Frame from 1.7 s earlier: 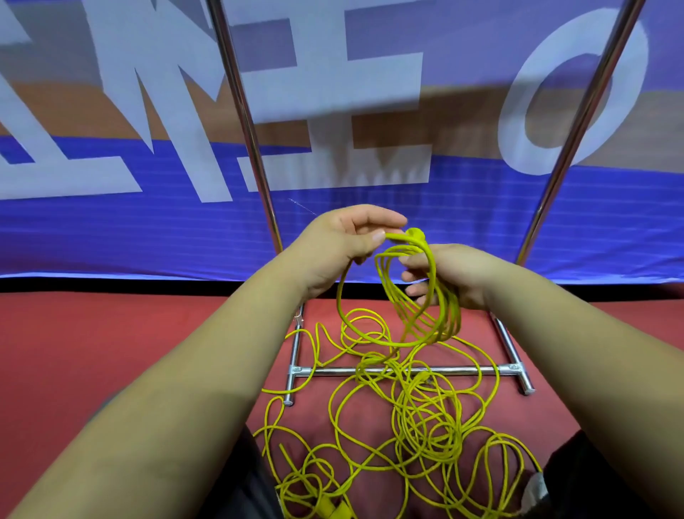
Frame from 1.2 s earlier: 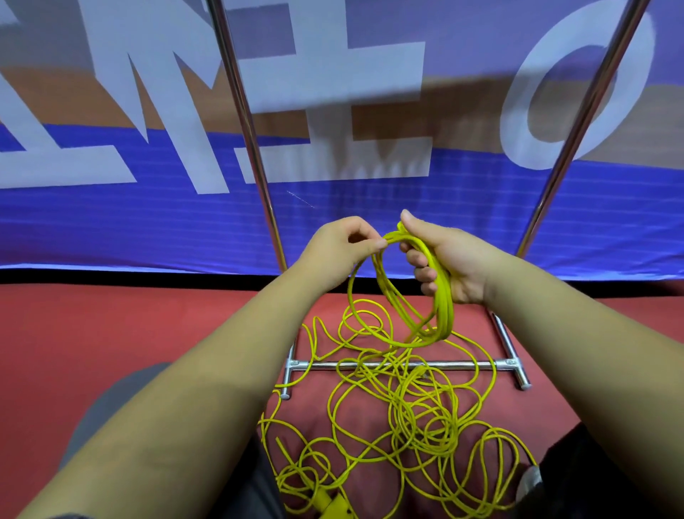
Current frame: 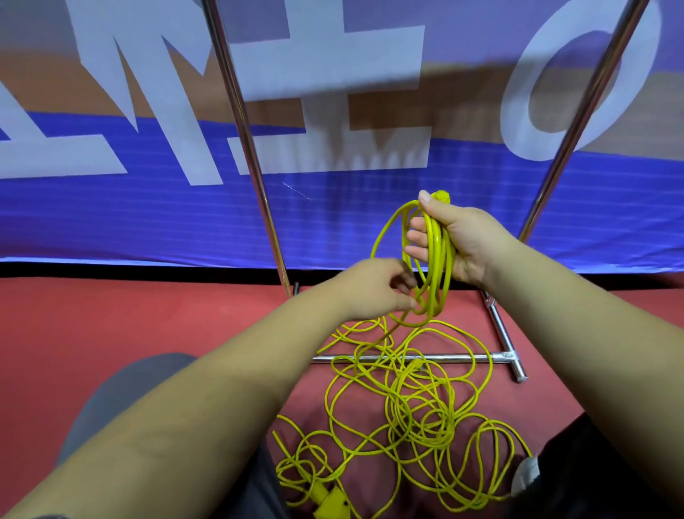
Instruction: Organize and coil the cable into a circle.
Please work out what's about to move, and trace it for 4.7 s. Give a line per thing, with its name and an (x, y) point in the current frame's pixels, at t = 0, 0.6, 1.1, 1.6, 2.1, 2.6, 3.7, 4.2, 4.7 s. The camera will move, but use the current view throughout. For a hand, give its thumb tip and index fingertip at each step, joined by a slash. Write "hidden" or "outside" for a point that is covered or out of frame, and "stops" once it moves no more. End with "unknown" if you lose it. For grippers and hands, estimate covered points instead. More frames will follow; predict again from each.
yellow extension cable: (437, 287) (440, 286) (444, 305) (454, 307) (457, 309) (461, 302) (493, 275) (485, 263) (464, 276)
left hand: (409, 300)/(408, 286) (420, 281)/(419, 288) (373, 252)/(372, 244) (387, 261)/(386, 262) (388, 255)/(379, 251) (375, 245)/(374, 270) (360, 279)/(360, 293) (355, 122)/(363, 119) (384, 208)/(384, 213)
right hand: (416, 195)/(409, 220) (420, 202)/(416, 209) (409, 210)/(405, 220) (412, 207)/(416, 229) (421, 200)/(431, 231) (429, 196)/(442, 217) (489, 161)/(497, 186) (450, 170)/(471, 192) (432, 179)/(446, 210)

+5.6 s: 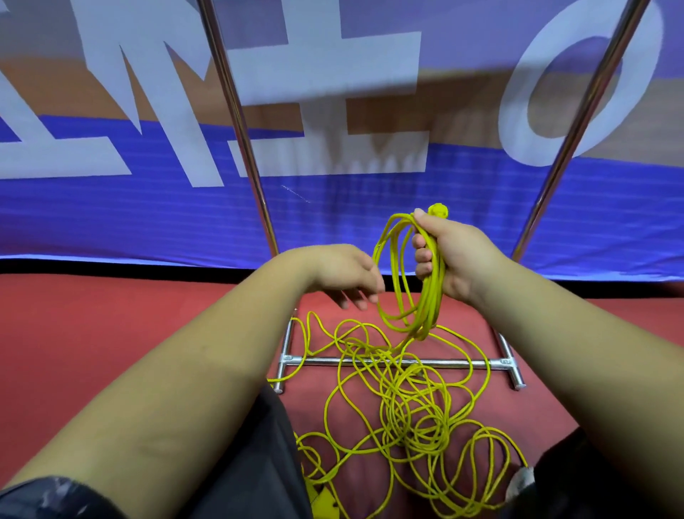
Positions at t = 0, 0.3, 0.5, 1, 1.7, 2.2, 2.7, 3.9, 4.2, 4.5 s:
yellow extension cable: (430, 305) (433, 299) (434, 293) (445, 272) (455, 288) (465, 293) (457, 303) (452, 317) (444, 319) (422, 328)
left hand: (376, 287)/(376, 290) (409, 330)/(409, 315) (411, 333)/(398, 314) (403, 308)/(370, 283) (360, 352)/(349, 353) (376, 250)/(376, 262) (365, 256)/(368, 265) (372, 260)/(372, 261) (373, 241)/(375, 260) (369, 231)/(373, 243)
right hand: (412, 212)/(415, 229) (435, 199)/(432, 218) (450, 193)/(447, 209) (470, 184)/(470, 197) (479, 168)/(478, 189) (434, 204)/(454, 221) (414, 222)/(446, 236) (413, 249)/(426, 254) (403, 246)/(418, 259) (386, 257)/(384, 265)

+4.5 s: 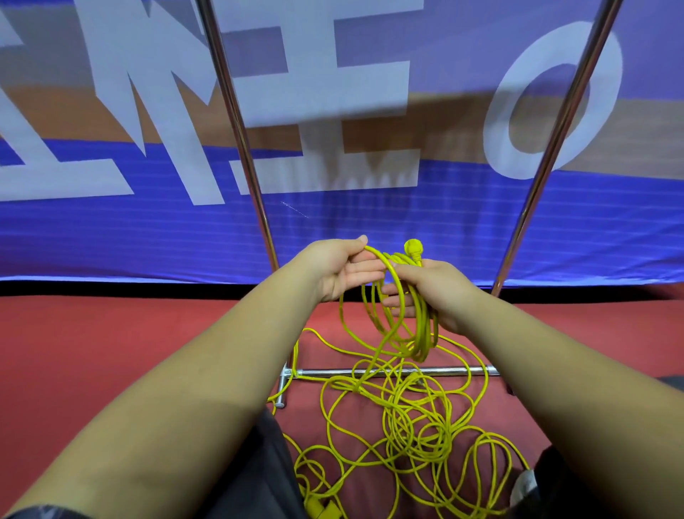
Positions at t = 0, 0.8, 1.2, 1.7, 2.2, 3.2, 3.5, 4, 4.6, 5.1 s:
yellow extension cable: (422, 332) (424, 325) (431, 310) (432, 311) (445, 305) (467, 306) (469, 305) (455, 315) (441, 321) (421, 331)
left hand: (369, 241)/(373, 253) (386, 331)/(389, 327) (408, 344)/(400, 330) (391, 361)/(384, 347) (339, 368)/(361, 386) (340, 197)/(358, 188) (340, 191)/(360, 203) (346, 269)/(330, 284) (369, 233)/(380, 242) (355, 230)/(364, 242)
right hand: (386, 265)/(384, 273) (399, 241)/(404, 257) (421, 223)/(413, 236) (424, 228)/(415, 235) (453, 204)/(452, 215) (441, 204)/(445, 222) (442, 209)/(449, 226) (415, 236)/(419, 248) (410, 262)/(411, 268) (389, 248)/(390, 261)

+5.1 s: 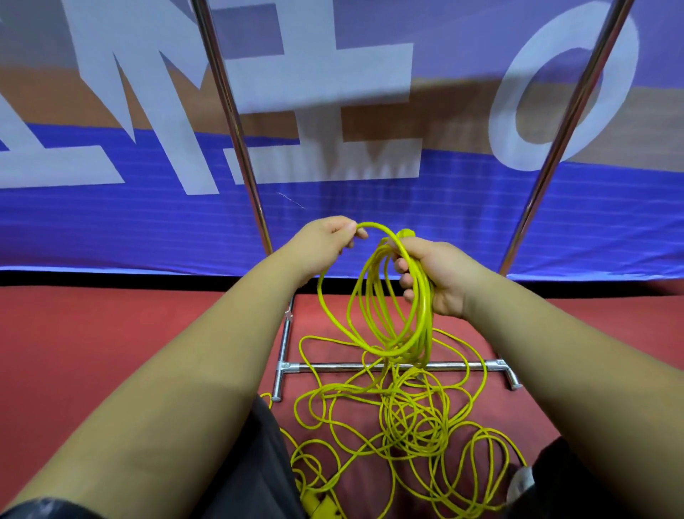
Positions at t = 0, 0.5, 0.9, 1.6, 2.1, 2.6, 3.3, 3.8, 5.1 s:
yellow extension cable: (421, 330) (420, 310) (432, 304) (422, 290) (431, 302) (441, 320) (451, 305) (453, 293) (464, 292)
left hand: (353, 224)/(363, 236) (400, 310)/(395, 315) (391, 294)/(396, 294) (406, 272)/(402, 277) (377, 272)/(352, 272) (371, 269)/(362, 269) (351, 266)/(361, 263) (378, 377)/(395, 372) (352, 260)/(356, 250)
right hand: (389, 243)/(390, 257) (412, 229)/(406, 245) (421, 224)/(413, 235) (407, 236)/(403, 238) (414, 218)/(417, 234) (404, 222)/(402, 246) (435, 206)/(445, 224) (474, 185)/(478, 203) (439, 202)/(449, 219)

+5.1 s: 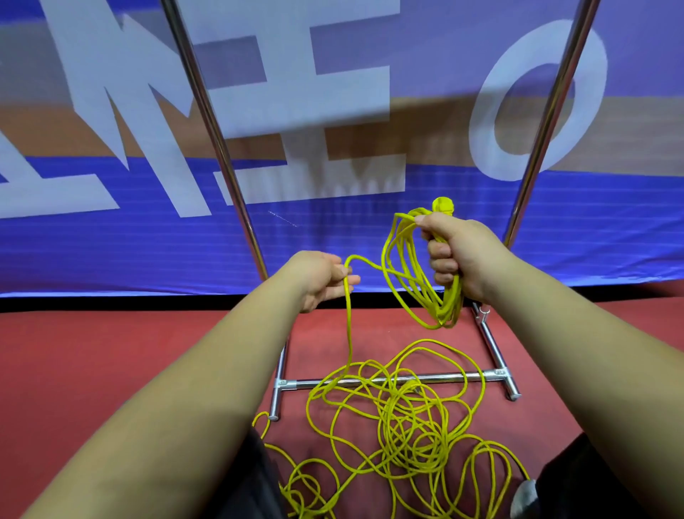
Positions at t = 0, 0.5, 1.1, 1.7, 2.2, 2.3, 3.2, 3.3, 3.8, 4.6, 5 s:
yellow extension cable: (448, 305) (444, 307) (445, 294) (428, 318) (418, 322) (421, 323) (421, 328) (421, 330) (404, 333) (412, 325) (421, 308)
left hand: (339, 277)/(343, 266) (344, 282)/(352, 279) (332, 281)/(337, 300) (357, 257)/(360, 243) (359, 259)/(366, 247) (362, 257)/(369, 244) (357, 276)/(358, 268) (356, 271)/(358, 267) (361, 255)/(363, 259) (344, 331)/(347, 335) (357, 360)/(370, 360)
right hand: (417, 218)/(427, 234) (413, 219)/(422, 237) (430, 207)/(438, 223) (386, 251)/(395, 261) (377, 279)/(376, 280) (370, 268)/(380, 277) (387, 277)/(397, 284) (382, 279)/(393, 284) (372, 284)/(372, 284) (394, 238)/(404, 251) (419, 206)/(426, 224)

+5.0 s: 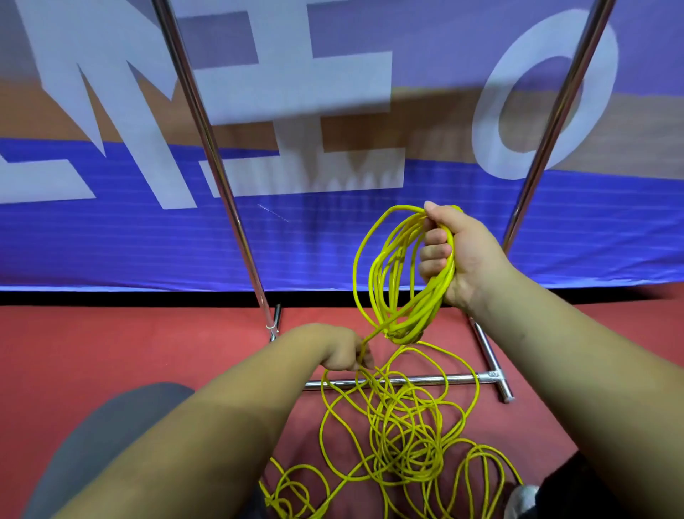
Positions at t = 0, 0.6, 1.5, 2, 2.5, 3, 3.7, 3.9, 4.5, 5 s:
yellow extension cable: (421, 312) (433, 305) (439, 316) (445, 323) (433, 330) (417, 334) (408, 324) (407, 321) (412, 314) (415, 313)
left hand: (352, 366)/(365, 365) (340, 342)/(346, 350) (325, 251)/(338, 243) (287, 256)/(302, 252) (328, 286)/(323, 300) (321, 216)/(342, 225) (339, 286)/(340, 291) (377, 306)/(382, 314) (387, 283)/(389, 269) (355, 291)/(344, 314)
right hand: (424, 204)/(431, 224) (448, 199)/(452, 216) (419, 231)/(430, 247) (414, 246)/(422, 259) (396, 262)/(409, 267) (383, 277)/(379, 277) (385, 265)/(385, 262) (390, 253)/(392, 254) (396, 245)/(398, 259) (400, 241)/(398, 250)

